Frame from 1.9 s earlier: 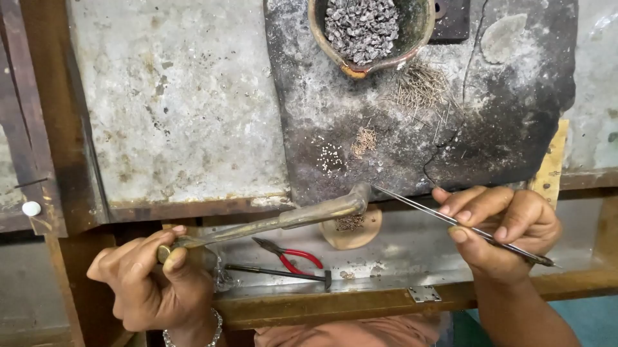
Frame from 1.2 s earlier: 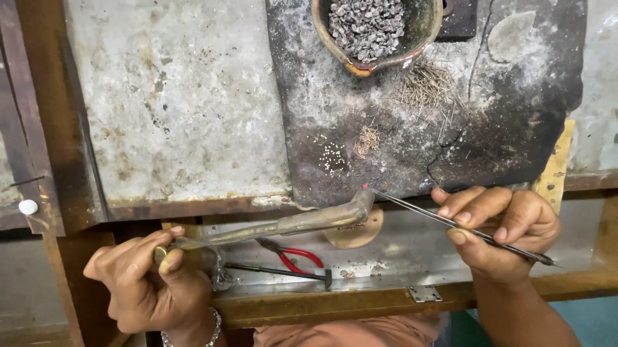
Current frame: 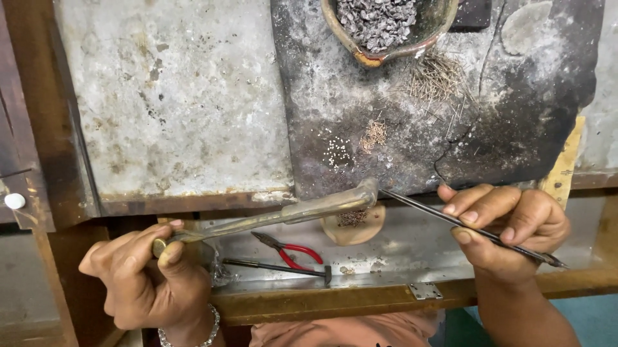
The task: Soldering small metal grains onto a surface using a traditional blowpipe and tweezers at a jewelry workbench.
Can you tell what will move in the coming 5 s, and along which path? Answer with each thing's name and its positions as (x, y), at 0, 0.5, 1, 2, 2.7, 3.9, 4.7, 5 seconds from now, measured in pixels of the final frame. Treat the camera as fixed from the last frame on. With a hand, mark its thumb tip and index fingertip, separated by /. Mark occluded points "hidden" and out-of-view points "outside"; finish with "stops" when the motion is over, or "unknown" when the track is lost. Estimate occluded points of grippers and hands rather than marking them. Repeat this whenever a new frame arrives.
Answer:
brass blowpipe torch: (272, 217) (272, 217) (271, 217) (267, 218) (261, 218) (253, 214) stops
long steel tweezers: (472, 228) (472, 228) (473, 229) (470, 228) (468, 229) (556, 200) (532, 186) (549, 196)
left hand: (170, 243)/(165, 233) (171, 243)/(164, 233) (168, 244)/(164, 235) (162, 246)/(160, 238) (154, 245)/(152, 237) (150, 249)/(146, 239) (154, 244)/(149, 236) (150, 248)/(147, 239)
right hand: (463, 235)/(505, 239) (463, 235)/(505, 239) (463, 237)/(505, 239) (463, 235)/(507, 239) (462, 236)/(505, 239) (548, 196)/(590, 209) (537, 173)/(563, 197) (538, 186)/(577, 202)

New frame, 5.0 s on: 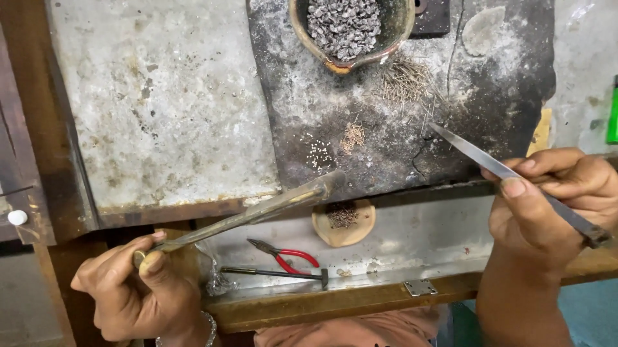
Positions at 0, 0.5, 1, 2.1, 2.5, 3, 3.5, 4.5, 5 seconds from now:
brass blowpipe torch: (244, 217) (253, 215) (259, 222) (265, 231) (263, 231) (262, 230) (261, 228) (261, 228) (248, 224)
long steel tweezers: (521, 185) (495, 198) (466, 203) (443, 216) stops
left hand: (147, 252)/(144, 246) (161, 245)/(157, 240) (164, 246)/(161, 241) (164, 252)/(159, 244) (163, 253)/(158, 244) (163, 255)/(157, 246) (163, 252)/(157, 245) (161, 250)/(158, 243) (153, 249)/(148, 243)
right hand: (511, 176)/(547, 189) (487, 204)/(521, 199) (456, 207)/(491, 205) (440, 220)/(469, 227) stops

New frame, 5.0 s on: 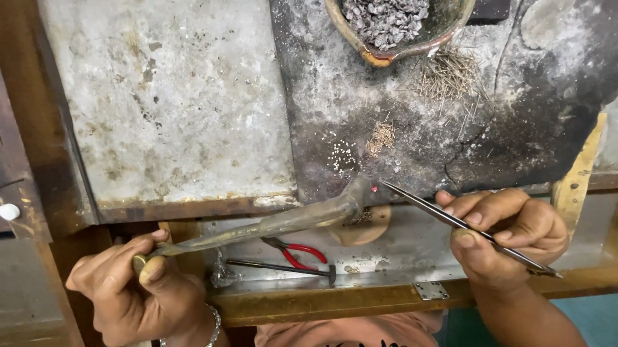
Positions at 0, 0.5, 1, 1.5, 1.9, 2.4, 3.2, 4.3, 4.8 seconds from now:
brass blowpipe torch: (257, 229) (250, 224) (244, 214) (256, 216) (254, 221) (255, 221) (269, 215) (265, 219) (263, 217)
long steel tweezers: (470, 228) (472, 231) (479, 271) (490, 238) (483, 237) (474, 256) (488, 232) stops
tiny metal jewelry setting: (375, 189) (375, 189) (370, 221) hidden hidden hidden hidden hidden hidden
tiny metal jewelry setting: hidden hidden hidden (393, 167) (392, 166) (379, 186) (378, 177) (376, 171) (376, 171)
left hand: (153, 260)/(149, 247) (145, 260)/(142, 247) (142, 268)/(136, 254) (151, 262)/(146, 251) (148, 261)/(145, 252) (148, 261)/(147, 253) (168, 254)/(164, 243) (164, 254)/(158, 246) (160, 253)/(155, 246)
right hand: (465, 236)/(500, 243) (465, 241)/(499, 244) (452, 274)/(486, 269) (474, 242)/(513, 245) (466, 243)/(501, 250) (454, 270)/(485, 274) (474, 239)/(512, 237) (474, 234)/(512, 239) (482, 232)/(516, 230)

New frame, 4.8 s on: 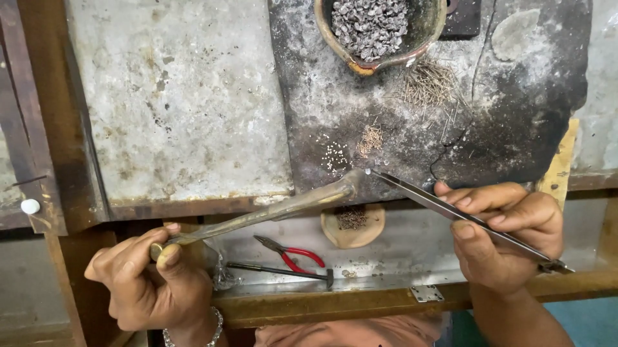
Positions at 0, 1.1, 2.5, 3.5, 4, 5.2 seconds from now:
brass blowpipe torch: (263, 214) (271, 219) (264, 222) (271, 223) (275, 222) (249, 218)
long steel tweezers: (471, 222) (468, 235) (475, 234) (487, 230) (478, 231) (493, 214)
tiny metal jewelry setting: (368, 172) hidden (379, 188) (388, 184) (379, 182) (379, 182)
left hand: (167, 243)/(161, 239) (174, 244)/(169, 236) (163, 247)/(163, 244) (171, 247)/(168, 240) (176, 246)/(171, 238) (151, 254)/(149, 245)
right hand: (466, 225)/(496, 222) (460, 237)/(492, 235) (458, 238)/(499, 240) (468, 234)/(504, 233) (460, 235)/(500, 239) (475, 220)/(511, 215)

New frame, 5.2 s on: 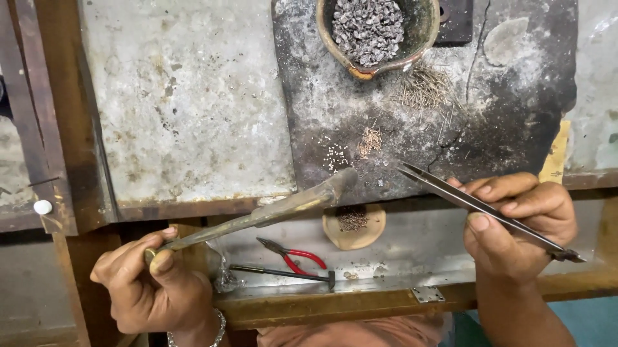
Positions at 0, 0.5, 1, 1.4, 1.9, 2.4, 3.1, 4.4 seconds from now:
brass blowpipe torch: (254, 218) (253, 219) (253, 220) (251, 219) (253, 219) (254, 219) (256, 218) (276, 217)
long steel tweezers: (491, 212) (456, 211) (456, 214) (501, 233) (505, 240) (501, 242) (502, 237) (479, 237)
left hand: (160, 252)/(158, 244) (155, 254)/(152, 247) (157, 253)/(153, 244) (156, 254)/(155, 243) (158, 253)/(156, 243) (161, 253)/(157, 243) (163, 252)/(159, 243) (183, 248)/(176, 240)
right hand: (474, 219)/(508, 213) (440, 222)/(477, 219) (440, 221)/(471, 225) (477, 231)/(518, 239) (480, 239)/(522, 243) (475, 246)/(514, 245) (475, 240)/(518, 241) (458, 243)/(490, 250)

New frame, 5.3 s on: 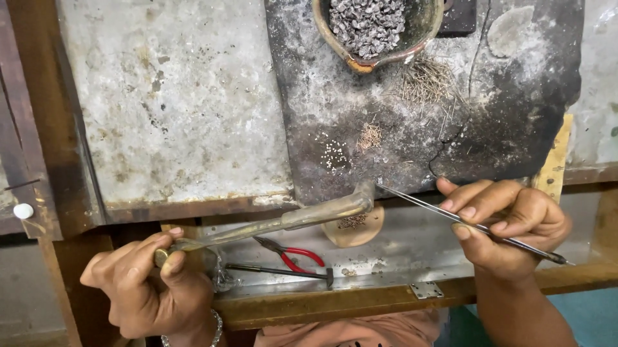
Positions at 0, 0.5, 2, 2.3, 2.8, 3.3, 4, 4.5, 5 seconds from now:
brass blowpipe torch: (271, 224) (263, 224) (272, 224) (273, 225) (265, 222) (256, 221) stops
long steel tweezers: (473, 225) (470, 225) (469, 226) (468, 226) (466, 226) (467, 226) (518, 225) stops
left hand: (170, 253)/(164, 242) (161, 255)/(159, 246) (171, 251)/(165, 242) (171, 252)/(166, 242) (162, 252)/(159, 243) (156, 253)/(154, 249) (154, 256)/(149, 246) stops
right hand: (461, 230)/(493, 235) (460, 231)/(493, 236) (456, 234)/(489, 236) (457, 234)/(488, 235) (457, 234)/(490, 235) (455, 232)/(490, 236) (500, 228)/(550, 229) (489, 220)/(534, 224) (491, 220)/(537, 229)

